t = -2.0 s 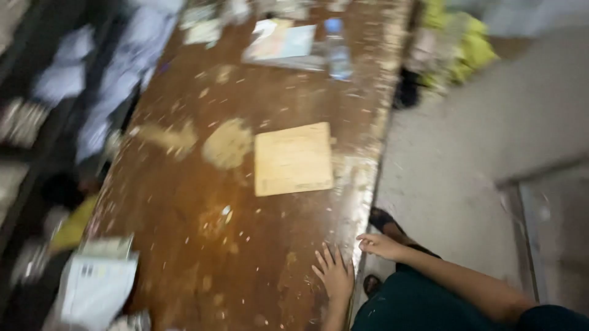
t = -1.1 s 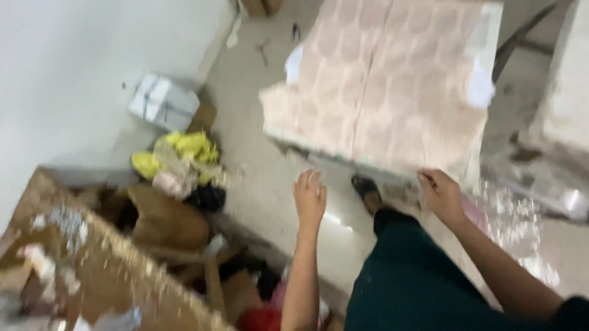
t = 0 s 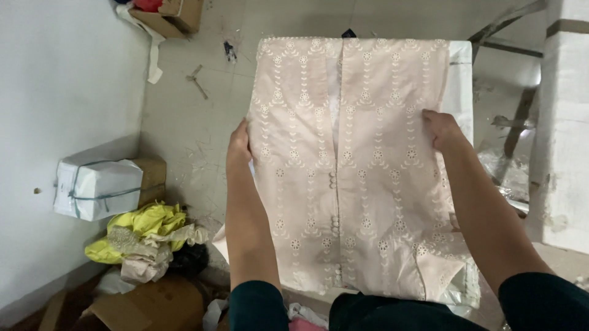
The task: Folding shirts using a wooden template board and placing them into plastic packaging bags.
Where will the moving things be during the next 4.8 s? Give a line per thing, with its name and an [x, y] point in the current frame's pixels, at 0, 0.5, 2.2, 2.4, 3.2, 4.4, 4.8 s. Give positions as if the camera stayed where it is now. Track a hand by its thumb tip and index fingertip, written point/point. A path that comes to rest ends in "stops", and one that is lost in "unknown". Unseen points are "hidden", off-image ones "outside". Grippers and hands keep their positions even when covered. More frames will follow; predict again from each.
pale pink embroidered shirt: [348, 156] [348, 162] outside outside outside outside outside
left hand: [246, 120]/[251, 128] [253, 120]/[259, 125] outside outside outside outside outside
right hand: [424, 123]/[428, 115] [428, 103]/[434, 109] unknown

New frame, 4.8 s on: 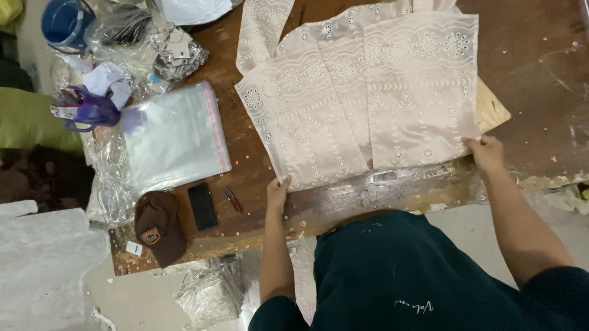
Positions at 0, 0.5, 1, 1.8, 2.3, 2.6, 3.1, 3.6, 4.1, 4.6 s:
pale pink embroidered shirt: [364, 99] [370, 114] [371, 123] [375, 119] [370, 113] [366, 119] [366, 119] [367, 116] [367, 115] [358, 115]
wooden template board: [491, 109] [491, 109] [491, 109] [513, 82] [519, 2] [361, 49] [335, 47] [341, 49] stops
left hand: [290, 178]/[292, 180] [294, 192]/[294, 199] [296, 199]/[284, 196] [386, 200]/[388, 178] [376, 163]/[371, 148] [317, 100]/[311, 99] [303, 87]/[296, 81] [328, 177]/[327, 170] [293, 190]/[276, 188] [291, 196]/[282, 195]
right hand: [465, 142]/[467, 146] [472, 157]/[475, 163] [494, 158]/[491, 161] [531, 110]/[550, 117] [563, 30]/[561, 27] [405, 75]/[410, 67] [371, 64]/[383, 56] [342, 142]/[349, 133] [337, 150]/[341, 138] [248, 153]/[252, 134]

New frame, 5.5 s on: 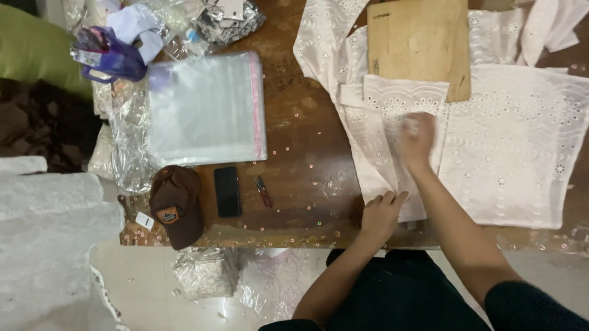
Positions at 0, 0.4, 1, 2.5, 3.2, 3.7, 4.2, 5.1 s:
pale pink embroidered shirt: [451, 129] [432, 127] [440, 130] [467, 132] [468, 140] [465, 129] [471, 139] [478, 147]
left hand: [392, 204]/[405, 193] [379, 212]/[380, 194] [381, 211]/[385, 197] [391, 232]/[388, 214] [402, 242]/[415, 222] [414, 234]/[426, 213] [418, 241]/[429, 216] [424, 246]/[434, 226]
right hand: [402, 122]/[408, 115] [354, 101]/[362, 89] [389, 87]/[386, 74] [420, 217]/[425, 212] [427, 225]/[424, 217] [387, 100]/[383, 96] outside outside

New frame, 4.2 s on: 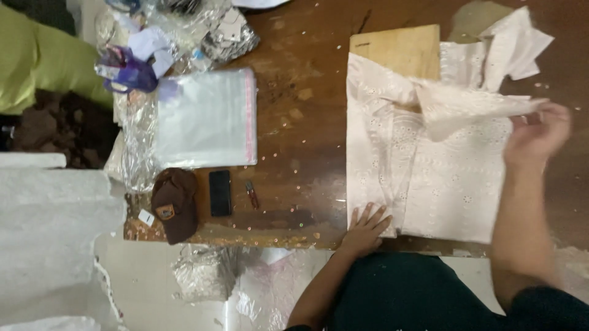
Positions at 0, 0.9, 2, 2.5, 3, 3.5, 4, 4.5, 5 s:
pale pink embroidered shirt: [433, 147] [444, 161] [446, 149] [452, 148] [446, 153] [443, 155] [441, 149] [454, 130] [439, 142]
left hand: [381, 239]/[391, 216] [384, 243]/[395, 225] [386, 239]/[397, 221] [394, 238]/[399, 219] [393, 236]/[400, 222] [392, 251]/[395, 234] [388, 184]/[388, 172] [396, 117]/[376, 106] [506, 218]/[526, 211]
right hand: [536, 112]/[540, 102] [541, 119]/[530, 119] [494, 129]/[493, 122] [550, 109]/[551, 109] [564, 93]/[575, 88] [403, 223]/[397, 215] [414, 192]/[415, 180] [470, 108]/[477, 94] [511, 137]/[527, 140]

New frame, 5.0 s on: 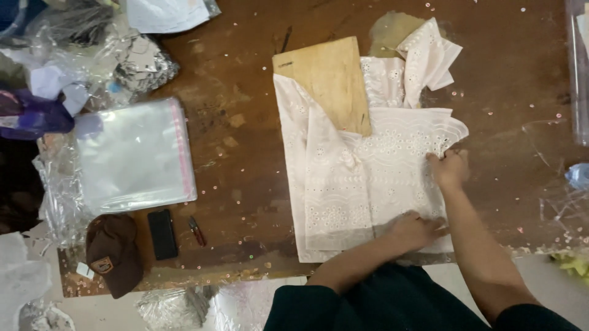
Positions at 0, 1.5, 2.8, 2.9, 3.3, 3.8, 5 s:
pale pink embroidered shirt: [368, 165] [332, 169] [314, 170] [314, 173] [315, 166] [307, 166] [327, 150]
left hand: [432, 239]/[447, 230] [365, 252]/[362, 246] [274, 138]/[276, 134] [246, 154]/[243, 149] [233, 190]/[219, 173] [176, 145]/[176, 139] [391, 148]/[404, 130]
right hand: [430, 157]/[445, 157] [375, 101]/[384, 95] [317, 229]/[322, 211] [317, 228]/[322, 211] [316, 229]/[320, 212] [314, 227]/[319, 209] [326, 222]/[330, 205]

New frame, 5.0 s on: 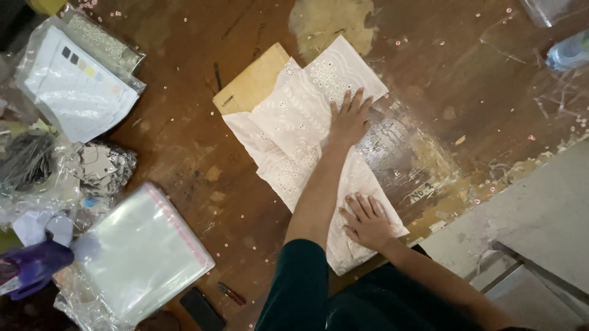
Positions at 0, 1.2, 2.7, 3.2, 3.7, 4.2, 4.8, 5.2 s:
pale pink embroidered shirt: [308, 156] [308, 172] [318, 172] [320, 170] [289, 133] [298, 145] [342, 214] [344, 213]
wooden template board: [252, 83] [252, 83] [252, 83] [252, 83] [252, 83] [256, 98] [303, 161] [303, 161]
left hand: [368, 121]/[371, 98] [271, 188]/[264, 184] [344, 248]/[337, 228] [309, 233]/[320, 217] [255, 168]/[255, 162] [279, 200]/[284, 202] [296, 229]/[299, 227] [297, 224]/[287, 223]
right hand: [343, 226]/[338, 207] [286, 189]/[293, 177] [393, 217]/[397, 209] [362, 170]/[345, 151] [310, 136]/[317, 122] [333, 153]/[341, 148] [372, 198]/[372, 193] [372, 193]/[381, 185]

